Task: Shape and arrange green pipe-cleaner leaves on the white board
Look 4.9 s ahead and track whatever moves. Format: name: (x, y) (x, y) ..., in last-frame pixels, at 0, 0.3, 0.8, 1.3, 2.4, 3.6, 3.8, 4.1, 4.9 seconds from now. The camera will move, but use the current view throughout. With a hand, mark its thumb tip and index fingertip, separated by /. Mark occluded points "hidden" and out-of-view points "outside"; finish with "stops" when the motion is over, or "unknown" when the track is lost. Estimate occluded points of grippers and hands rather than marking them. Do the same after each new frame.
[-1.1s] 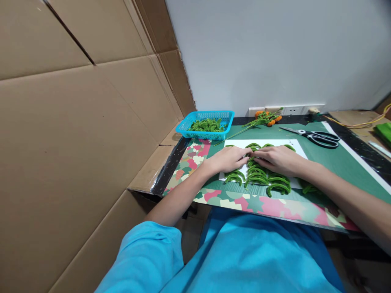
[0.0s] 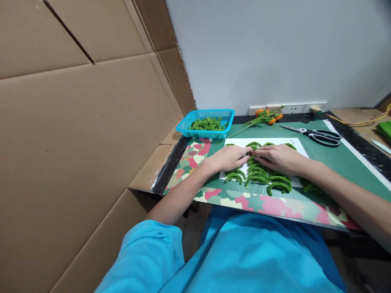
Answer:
green pipe-cleaner leaf: (252, 154) (252, 154) (252, 154) (252, 154) (253, 152) (252, 147) (252, 147) (252, 147) (257, 144)
left hand: (249, 157)/(250, 157) (249, 157)/(250, 157) (249, 157)/(251, 157) (249, 157)/(250, 158) (251, 153)/(253, 155) (251, 149)/(254, 148) (250, 149)/(255, 150) (254, 147)/(257, 150) (260, 148)/(257, 153)
right hand: (256, 158)/(254, 158) (256, 158)/(253, 158) (256, 158)/(253, 158) (256, 157)/(253, 158) (259, 154)/(252, 154) (260, 150)/(253, 148) (261, 152)/(250, 147) (260, 152)/(253, 148) (261, 148)/(261, 147)

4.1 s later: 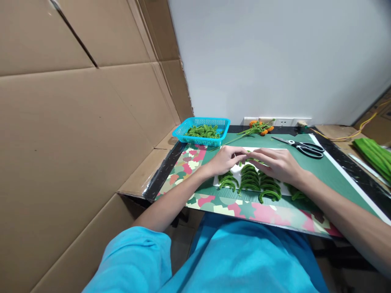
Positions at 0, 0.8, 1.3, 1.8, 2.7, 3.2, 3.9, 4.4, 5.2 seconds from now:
green pipe-cleaner leaf: (246, 155) (250, 153) (250, 152) (246, 147) (246, 146) (245, 148) (248, 152) (248, 154) (248, 159)
left hand: (248, 156)/(250, 159) (253, 157)/(250, 162) (253, 157)/(251, 161) (247, 148)/(247, 149) (246, 146)/(247, 147) (246, 148)/(244, 151) (250, 154)/(247, 154) (250, 156)/(248, 159) (248, 161)/(245, 166)
right hand: (254, 161)/(246, 156) (254, 157)/(254, 156) (255, 156)/(256, 160) (255, 160)/(246, 146) (253, 160)/(243, 146) (255, 157)/(244, 148) (254, 156)/(250, 153) (255, 157)/(252, 158) (252, 161)/(251, 164)

